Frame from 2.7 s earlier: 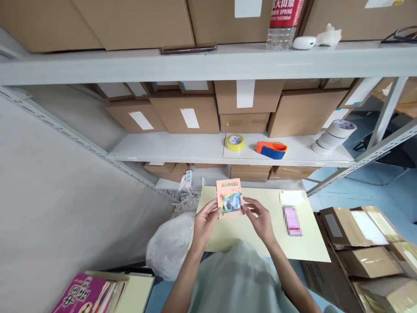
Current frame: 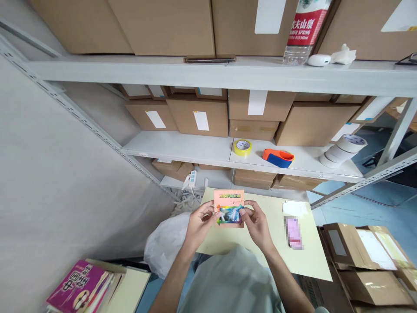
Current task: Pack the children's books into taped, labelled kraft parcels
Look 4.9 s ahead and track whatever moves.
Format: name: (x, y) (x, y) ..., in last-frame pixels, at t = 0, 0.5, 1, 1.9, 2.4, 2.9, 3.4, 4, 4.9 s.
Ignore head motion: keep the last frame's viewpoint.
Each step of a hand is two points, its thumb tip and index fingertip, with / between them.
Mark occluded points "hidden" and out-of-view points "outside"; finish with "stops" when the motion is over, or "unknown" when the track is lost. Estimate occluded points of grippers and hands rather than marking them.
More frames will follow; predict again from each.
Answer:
small peach children's book: (229, 209) (227, 212) (228, 210) (225, 216) (224, 213) (224, 211) (219, 220) (215, 202) (215, 202)
left hand: (221, 211)/(219, 204) (212, 216)/(208, 217) (212, 214)/(214, 212) (210, 210)/(211, 227) (213, 216)/(212, 212) (211, 212)/(210, 210) (208, 216)/(209, 215) (199, 212)/(202, 202) (183, 248)/(186, 244)
right hand: (241, 209)/(241, 206) (241, 213)/(239, 213) (241, 211)/(241, 213) (237, 212)/(237, 220) (236, 215)/(235, 212) (234, 212)/(233, 210) (223, 214)/(223, 213) (216, 207)/(220, 205) (186, 235)/(189, 236)

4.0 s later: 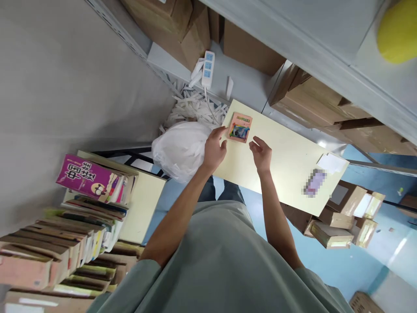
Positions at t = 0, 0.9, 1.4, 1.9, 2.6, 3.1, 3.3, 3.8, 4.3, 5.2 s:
translucent white wrapping sheet: hidden hidden (188, 155) (176, 156) (185, 176) (232, 198) (248, 203) (286, 192) (287, 179) (287, 171)
left hand: (224, 142)/(229, 128) (191, 160)/(193, 157) (187, 155)/(191, 154) (165, 163)/(168, 162) (184, 174)/(184, 160) (234, 173)/(232, 166) (249, 191)/(244, 179) (268, 177)/(263, 173) (262, 162)/(256, 158) (260, 149)/(253, 151)
right hand: (250, 142)/(252, 137) (203, 164)/(206, 163) (208, 167)/(208, 166) (193, 162)/(196, 152) (197, 167)/(206, 168) (244, 186)/(243, 187) (269, 188)/(263, 192) (301, 189)/(292, 191) (309, 182)/(300, 184) (312, 179)/(306, 184)

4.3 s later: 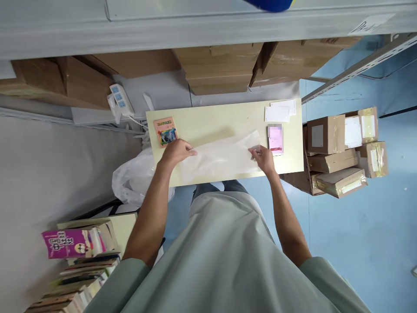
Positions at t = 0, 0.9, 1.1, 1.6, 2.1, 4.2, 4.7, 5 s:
small peach children's book: (166, 131) (166, 131) (166, 131) (166, 131) (166, 131) (166, 131) (236, 139) (239, 145)
translucent white wrapping sheet: (222, 157) (223, 148) (224, 149) (219, 151) stops
left hand: (198, 153)/(189, 153) (190, 142)/(191, 147) (196, 152)/(196, 156) (185, 155)/(184, 158) (211, 147)/(207, 136) (165, 136)/(162, 139) (230, 146)/(227, 148) (234, 152)/(232, 153)
right hand: (249, 148)/(251, 153) (260, 141)/(263, 148) (259, 141)/(261, 148) (257, 143)/(259, 147) (209, 150)/(210, 138) (225, 154)/(229, 142) (245, 148)/(242, 148) (245, 151)/(246, 155)

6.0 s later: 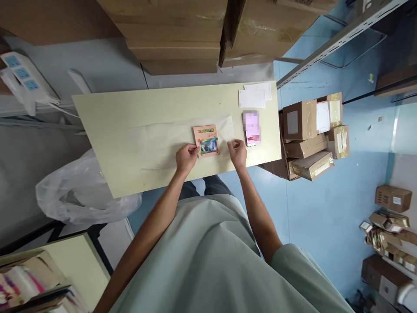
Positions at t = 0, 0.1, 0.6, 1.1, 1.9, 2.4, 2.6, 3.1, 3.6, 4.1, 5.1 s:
small peach children's book: (207, 141) (206, 141) (206, 141) (202, 142) (204, 138) (203, 138) (200, 137) (188, 147) (186, 147) (186, 145) (161, 150)
translucent white wrapping sheet: (182, 144) (182, 144) (182, 144) (176, 145) (178, 146) (175, 145) (171, 145) (164, 147) (171, 147) (170, 146) (157, 148)
left hand: (199, 148)/(198, 149) (199, 148)/(198, 149) (199, 148)/(198, 149) (198, 148)/(197, 147) (216, 144)/(209, 142) (213, 146)/(213, 144) (206, 149)/(210, 148) (191, 160)/(194, 163) (177, 160)/(172, 157) (178, 158)/(175, 143) (151, 164)/(147, 150)
right hand: (229, 141)/(233, 141) (229, 141)/(233, 142) (231, 139)/(230, 140) (204, 141)/(205, 136) (205, 137)/(205, 133) (215, 138)/(206, 138) (212, 134)/(201, 131) (189, 133)/(193, 132) (190, 130)/(185, 122) (196, 144)/(199, 140) (153, 160)/(146, 156)

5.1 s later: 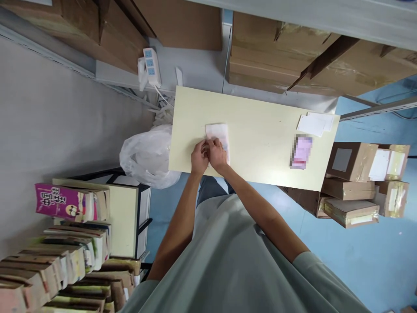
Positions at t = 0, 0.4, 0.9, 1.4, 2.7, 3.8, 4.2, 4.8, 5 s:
small peach children's book: (218, 143) (218, 146) (209, 138) (194, 119) stops
translucent white wrapping sheet: (217, 141) (217, 143) (209, 135) (194, 117) stops
left hand: (206, 152)/(208, 139) (208, 155)/(200, 145) (199, 144)/(200, 142) (183, 126)/(184, 124) (139, 254)/(146, 243) outside outside outside outside
right hand: (209, 150)/(205, 145) (227, 154)/(227, 147) (219, 148)/(218, 143) (204, 131)/(203, 125) (174, 243)/(177, 239) outside outside outside/(134, 311) outside/(193, 276)

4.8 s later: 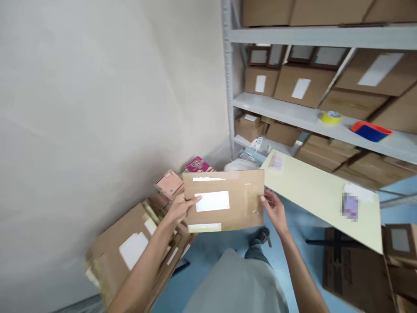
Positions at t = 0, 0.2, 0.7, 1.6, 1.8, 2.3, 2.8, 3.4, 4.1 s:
kraft cardboard box with white label: (223, 201) (273, 189) (328, 178) (325, 158) (319, 156) (315, 160) (324, 164) stops
left hand: (202, 198)/(201, 195) (247, 184)/(243, 184) (301, 175)/(294, 172) (302, 154)/(300, 160) (303, 153)/(298, 159) (303, 157)/(296, 160) (312, 160)/(304, 162) (311, 157)/(304, 157) (313, 161)/(306, 163)
right hand: (262, 197)/(262, 192) (294, 194)/(291, 193) (342, 196)/(336, 199) (343, 173)/(337, 173) (336, 169)/(332, 170) (332, 168)/(329, 169) (341, 170)/(336, 171) (347, 173)/(345, 170) (339, 171)/(335, 172)

